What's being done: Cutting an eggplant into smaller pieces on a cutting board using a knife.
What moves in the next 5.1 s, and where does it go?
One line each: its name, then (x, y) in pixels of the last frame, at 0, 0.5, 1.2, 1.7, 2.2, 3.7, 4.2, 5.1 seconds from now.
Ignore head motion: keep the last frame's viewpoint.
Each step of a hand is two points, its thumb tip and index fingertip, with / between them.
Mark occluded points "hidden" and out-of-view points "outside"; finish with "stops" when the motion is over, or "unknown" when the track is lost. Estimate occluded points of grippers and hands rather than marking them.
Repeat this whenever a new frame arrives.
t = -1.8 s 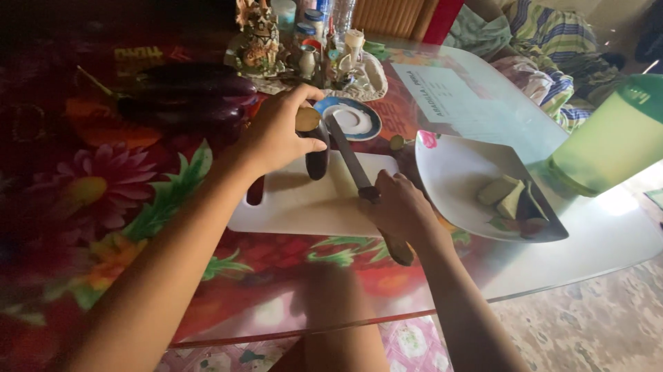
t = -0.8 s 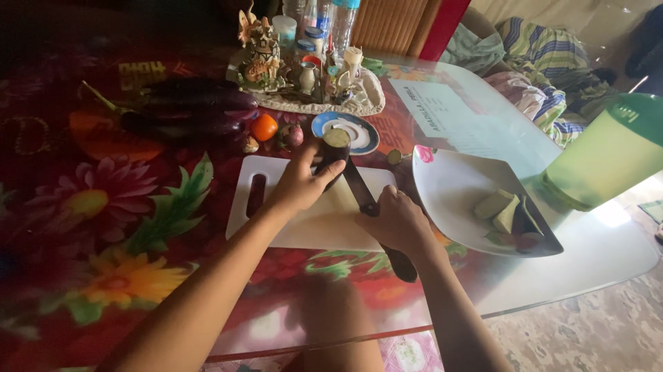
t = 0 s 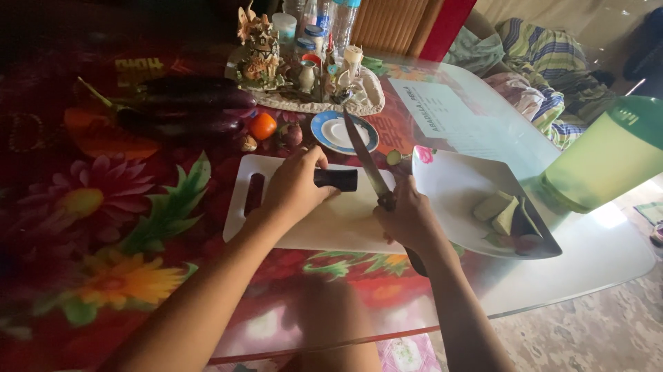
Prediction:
kitchen knife with dark handle: (380, 188) (381, 179) (358, 167) (363, 168) (366, 170) (364, 167) (366, 175) (366, 206)
cut eggplant piece: (327, 179) (320, 176) (336, 181) (341, 182) (347, 185) (342, 175) (339, 179) (350, 188)
left hand: (335, 193)/(320, 166) (307, 184)/(307, 153) (322, 175)/(324, 140) (329, 183)/(320, 160) (347, 191)/(342, 170) (345, 186)/(337, 150) (348, 187)/(336, 180) (359, 190)/(348, 188)
right hand: (378, 208)/(395, 190) (379, 201)/(394, 185) (345, 191)/(357, 203) (357, 186)/(359, 198) (360, 188)/(363, 197) (354, 187)/(358, 183) (364, 192)/(360, 179) (374, 249)/(373, 193)

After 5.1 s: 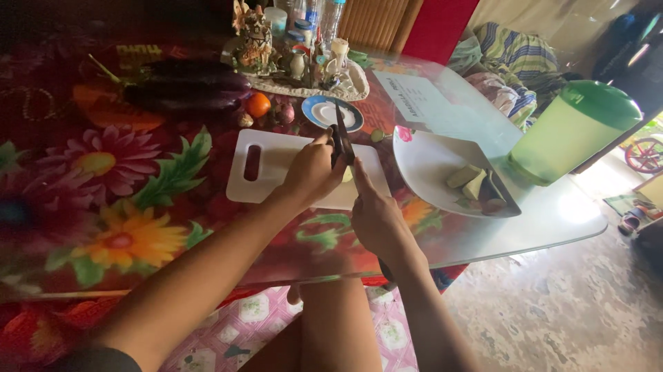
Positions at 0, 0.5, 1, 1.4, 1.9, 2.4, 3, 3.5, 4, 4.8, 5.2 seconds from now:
kitchen knife with dark handle: (353, 165) (347, 155) (351, 164) (344, 151) (349, 163) (346, 157) (346, 164) (343, 161) (344, 163) (343, 163) (340, 158)
left hand: (347, 154)/(338, 154) (345, 153)/(337, 160) (345, 152)/(334, 161) (344, 154)/(335, 154) (341, 158)/(333, 159) (343, 159)/(335, 159) (341, 160)/(331, 157) (339, 157)/(332, 156) (341, 158)/(328, 140) (344, 160)/(331, 138) (342, 157)/(331, 146)
right hand: (359, 201)/(359, 155) (353, 179)/(348, 139) (357, 195)/(354, 153) (350, 175)/(345, 140) (356, 189)/(352, 152) (351, 181)/(348, 146) (353, 196)/(351, 156) (346, 187)/(343, 148) (349, 199)/(346, 151) (350, 201)/(351, 159) (348, 193)/(348, 153)

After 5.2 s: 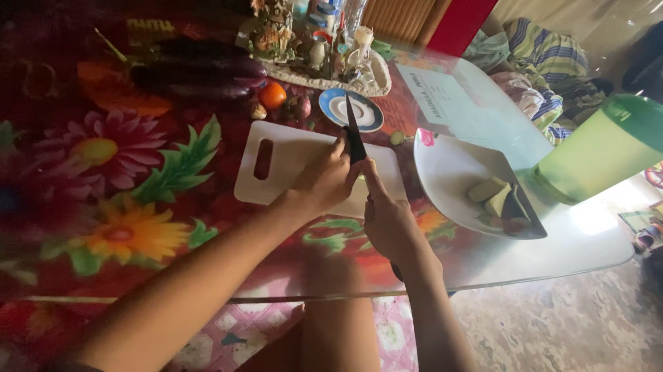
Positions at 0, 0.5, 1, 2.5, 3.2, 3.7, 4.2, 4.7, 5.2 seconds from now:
kitchen knife with dark handle: (364, 165) (363, 164) (366, 174) (391, 160) (380, 142) (376, 129) (375, 130) (368, 136) (366, 134)
cut eggplant piece: (354, 152) (354, 154) (355, 153) (366, 146) (365, 135) (366, 128) stops
left hand: (365, 164)/(353, 150) (362, 164)/(352, 140) (361, 161)/(348, 143) (366, 158)/(357, 141) (366, 141)/(354, 131) (365, 131)/(353, 121) (362, 128)/(349, 120) (362, 129)/(348, 122) (361, 124)/(348, 116)
right hand: (369, 203)/(372, 160) (367, 199)/(369, 158) (372, 217)/(372, 173) (389, 184)/(386, 139) (384, 167)/(382, 125) (377, 163)/(382, 113) (379, 164)/(378, 124) (370, 169)/(372, 131) (365, 171)/(370, 135)

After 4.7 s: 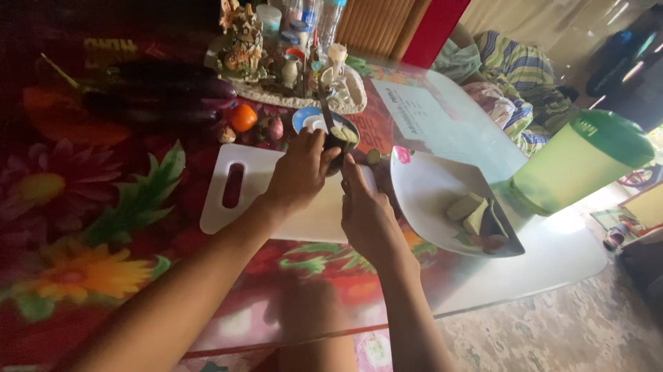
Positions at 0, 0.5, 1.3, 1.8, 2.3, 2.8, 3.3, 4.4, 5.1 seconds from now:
kitchen knife with dark handle: (343, 158) (340, 156) (334, 161) (331, 170) (333, 173) (333, 181) (330, 185) (329, 196) (337, 214)
cut eggplant piece: (338, 147) (337, 145) (328, 142) (330, 143) (329, 142) (328, 147) (326, 146) (330, 137) (328, 126)
left hand: (336, 150)/(322, 142) (336, 146)/(322, 136) (328, 139)/(315, 135) (329, 139)/(316, 132) (334, 157)/(322, 145) (334, 158)/(323, 137) (330, 156)/(315, 151) (349, 156)/(329, 126) (346, 141)/(322, 121)
right hand: (346, 193)/(347, 153) (341, 195)/(345, 156) (341, 198)/(340, 161) (334, 205)/(337, 165) (340, 198)/(338, 164) (336, 209)/(335, 179) (333, 219)/(332, 185) (334, 236)/(333, 205) (351, 250)/(340, 232)

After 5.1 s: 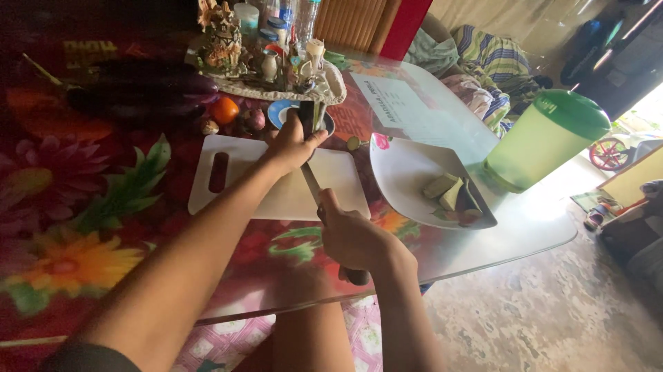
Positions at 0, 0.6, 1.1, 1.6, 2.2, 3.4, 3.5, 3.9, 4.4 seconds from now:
kitchen knife with dark handle: (318, 196) (317, 200) (316, 198) (336, 192) (378, 161) (363, 149) (360, 149) (364, 151) (366, 150)
cut eggplant piece: (308, 121) (304, 118) (302, 118) (329, 89) (309, 160) (301, 159) (303, 162) (311, 167) (307, 157)
eggplant half with pale flesh: hidden hidden hidden hidden hidden (311, 179) (315, 182) (332, 178) (335, 175)
left hand: (325, 134)/(302, 117) (322, 127)/(300, 114) (320, 127)/(300, 112) (346, 100)/(327, 78) (307, 179)/(304, 145) (306, 145)/(294, 163) (306, 144)/(290, 167) (305, 150)/(317, 161) (306, 147)/(296, 148)
right hand: (332, 228)/(321, 213) (336, 236)/(328, 218) (329, 236)/(323, 214) (345, 224)/(338, 201) (370, 176)/(369, 186) (349, 169)/(355, 171) (346, 171)/(352, 171) (348, 168)/(354, 170) (347, 169)/(358, 173)

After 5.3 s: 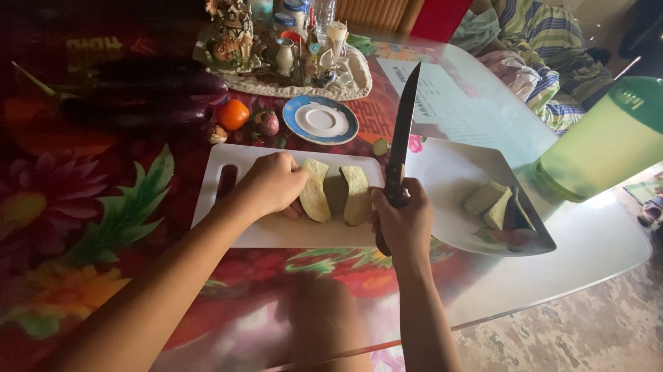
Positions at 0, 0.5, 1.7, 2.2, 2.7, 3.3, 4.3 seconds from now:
kitchen knife with dark handle: (396, 165) (394, 165) (392, 162) (366, 153) (372, 151) (332, 176) (316, 200)
cut eggplant piece: (314, 189) (316, 187) (316, 190) (316, 187) (314, 184) (306, 179) (302, 179)
eggplant half with pale flesh: (356, 195) (356, 195) (356, 195) (351, 190) (354, 199) (381, 192) (369, 205)
left hand: (303, 173)/(295, 180) (336, 204)/(294, 150) (308, 173)/(297, 171) (304, 169)/(294, 172) (297, 168)/(294, 173) (293, 162)/(284, 169) (292, 164)/(282, 157)
right hand: (375, 190)/(387, 191) (373, 190)/(385, 189) (376, 192)/(382, 189) (355, 188)/(364, 178) (361, 188)/(370, 175) (329, 207)/(340, 189) (325, 252)/(323, 193)

